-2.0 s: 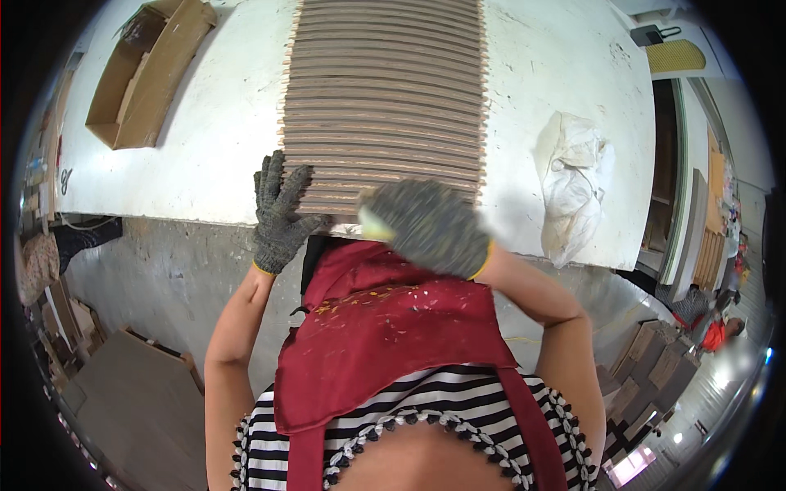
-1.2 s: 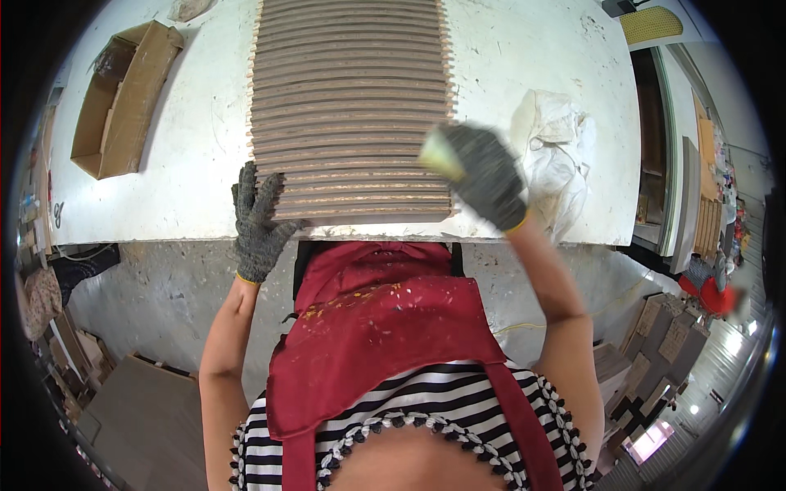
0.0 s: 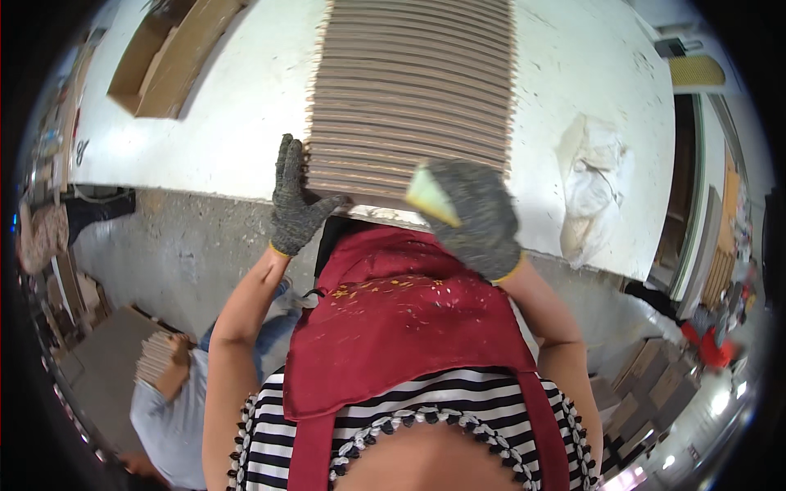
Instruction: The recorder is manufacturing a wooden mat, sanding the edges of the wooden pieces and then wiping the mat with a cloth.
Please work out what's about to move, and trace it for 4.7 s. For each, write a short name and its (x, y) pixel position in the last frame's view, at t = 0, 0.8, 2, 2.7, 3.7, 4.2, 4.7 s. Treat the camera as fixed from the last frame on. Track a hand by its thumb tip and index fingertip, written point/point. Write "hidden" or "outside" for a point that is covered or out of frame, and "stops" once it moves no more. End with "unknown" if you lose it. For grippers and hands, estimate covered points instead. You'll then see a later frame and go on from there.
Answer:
yellow sanding sponge: (430, 196) (335, 205) (331, 79) (443, 51) (532, 89) (534, 124) (421, 146)
left hand: (343, 196)/(302, 144) (354, 191)/(307, 157) (364, 197)/(312, 160) (354, 200)/(315, 138) (342, 201)/(306, 142) stops
right hand: (428, 212)/(432, 168) (360, 206)/(334, 180) (340, 93)/(327, 64) (429, 70)/(435, 30) (509, 105)/(526, 71) (523, 138)/(536, 105) (429, 160)/(423, 123)

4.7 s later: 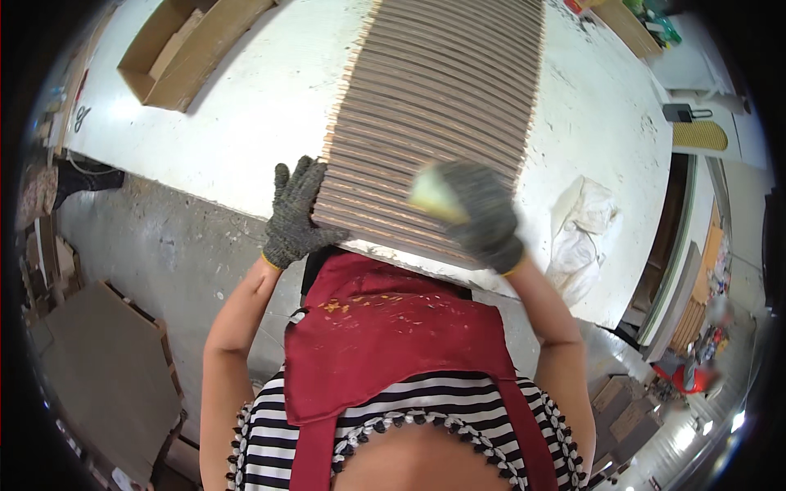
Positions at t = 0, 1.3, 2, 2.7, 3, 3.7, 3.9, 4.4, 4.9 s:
yellow sanding sponge: (434, 195) (402, 18) (368, 114) (459, 77) (407, 107) (524, 103) (526, 114) (489, 168) (421, 171)
left hand: (347, 231)/(322, 167) (355, 239)/(331, 171) (340, 235)/(324, 171) (345, 76)/(355, 54) (346, 77)/(356, 55) (342, 74)/(354, 54) stops
right hand: (438, 208)/(440, 174) (387, 37)/(390, 13) (384, 116)/(380, 80) (464, 91)/(468, 61) (429, 110)/(434, 75) (515, 117)/(530, 89) (517, 127)/(532, 96) (495, 180)/(498, 147) (449, 177)/(443, 143)

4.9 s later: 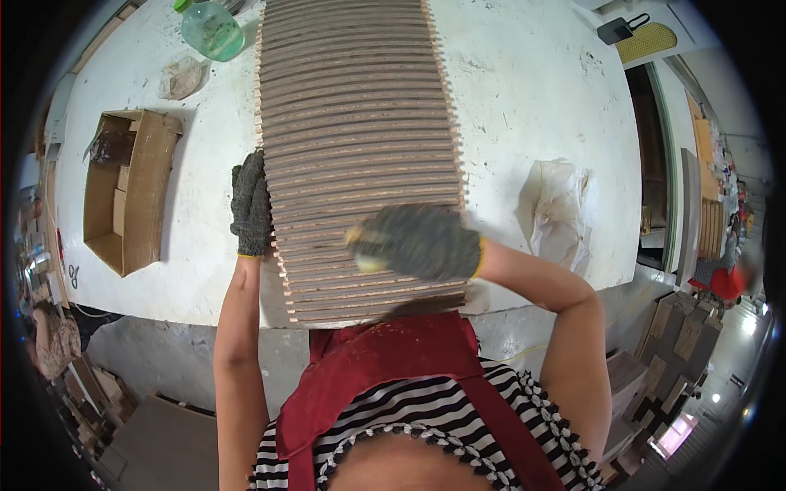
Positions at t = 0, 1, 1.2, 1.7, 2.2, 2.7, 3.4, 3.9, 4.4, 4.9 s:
yellow sanding sponge: (365, 249) (310, 194) (349, 53) (280, 70) (323, 21) (398, 16) (450, 40) (443, 66) (391, 95) (330, 39)
left hand: (263, 181)/(263, 156) (268, 181)/(266, 156) (270, 179)/(267, 154) (273, 178)/(265, 156) (269, 178)/(263, 155) (271, 95)/(269, 73) (265, 98)/(263, 78) unknown
right hand: (395, 240)/(373, 215) (336, 174)/(318, 148) (344, 73)/(341, 51) (281, 90)/(274, 63) (314, 39)/(309, 20) (388, 24)/(394, 4) (438, 52)/(448, 26) (437, 79)/(442, 46) (399, 108)/(389, 78) (333, 50)/(328, 23)

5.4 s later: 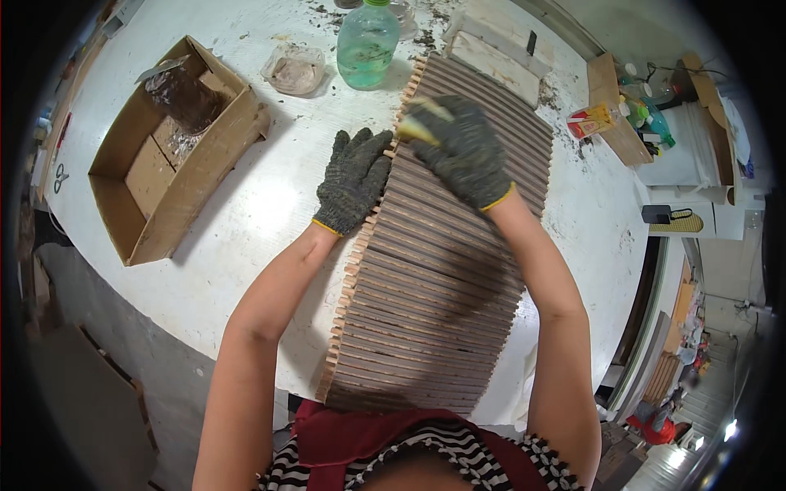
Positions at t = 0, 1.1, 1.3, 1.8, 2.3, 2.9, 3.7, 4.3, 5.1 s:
yellow sanding sponge: (418, 123) (525, 108) (423, 119) (481, 135) (526, 158) (474, 101) (504, 85) (488, 77) (441, 46)
left hand: (383, 162)/(387, 138) (402, 108)/(412, 87) (397, 110)/(407, 90) (393, 111)/(403, 90) (391, 111)/(400, 90) (396, 110)/(405, 86) (407, 104)/(412, 73) (411, 106)/(415, 75) (416, 97)/(422, 63)
right hand: (421, 135)/(429, 102) (505, 104)/(519, 87) (433, 135)/(439, 108) (485, 141)/(504, 118) (518, 171)/(533, 152) (472, 116)/(487, 95) (496, 90)/(518, 73) (479, 77)/(491, 59) (434, 50)/(450, 33)

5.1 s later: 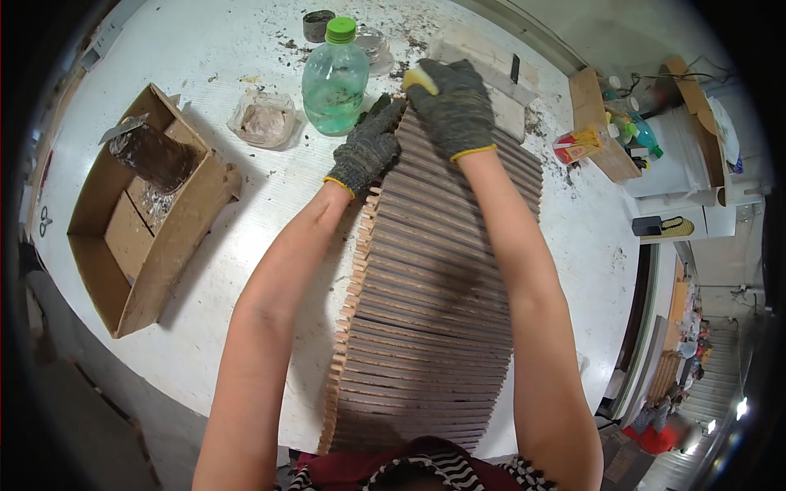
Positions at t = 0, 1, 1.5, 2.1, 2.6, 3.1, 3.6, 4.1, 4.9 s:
yellow sanding sponge: (419, 81) (437, 100) (545, 158) (485, 122) (539, 157) (460, 113) (408, 77) (497, 125) (502, 127)
right hand: (412, 88)/(428, 65) (433, 102)/(439, 95) (540, 151)/(549, 141) (480, 124)/(488, 119) (537, 153)/(553, 148) (455, 105)/(475, 99) (415, 74)/(430, 66) (488, 122)/(507, 117) (490, 126)/(510, 120)

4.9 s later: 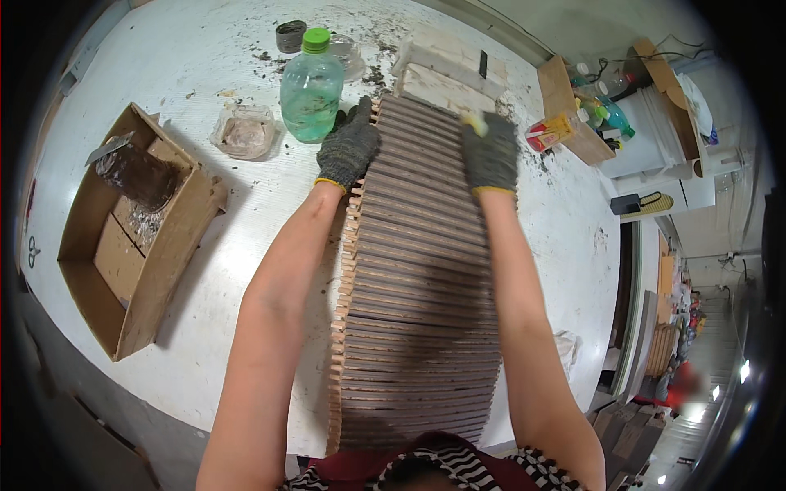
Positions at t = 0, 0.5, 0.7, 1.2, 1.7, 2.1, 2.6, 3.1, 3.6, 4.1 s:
yellow sanding sponge: (474, 122) (385, 115) (480, 135) (439, 167) (454, 208) (361, 295) (341, 294) (346, 283) (345, 348) (392, 350)
left hand: (373, 136)/(374, 110) (364, 135)/(370, 114) (363, 130)/(370, 100) (357, 136)/(362, 102) (355, 135)/(363, 99) (359, 132)/(362, 103) (361, 136)/(365, 106) (349, 144)/(353, 115) (345, 152)/(352, 119) (339, 162)/(336, 130)
right hand: (463, 121)/(482, 114) (386, 123)/(400, 105) (472, 140)/(478, 134) (441, 185)/(449, 161) (454, 231)/(455, 209) (404, 279)/(392, 253) (388, 238)/(361, 233) (361, 278)/(340, 258) (362, 329)/(343, 310) (427, 318)/(405, 299)

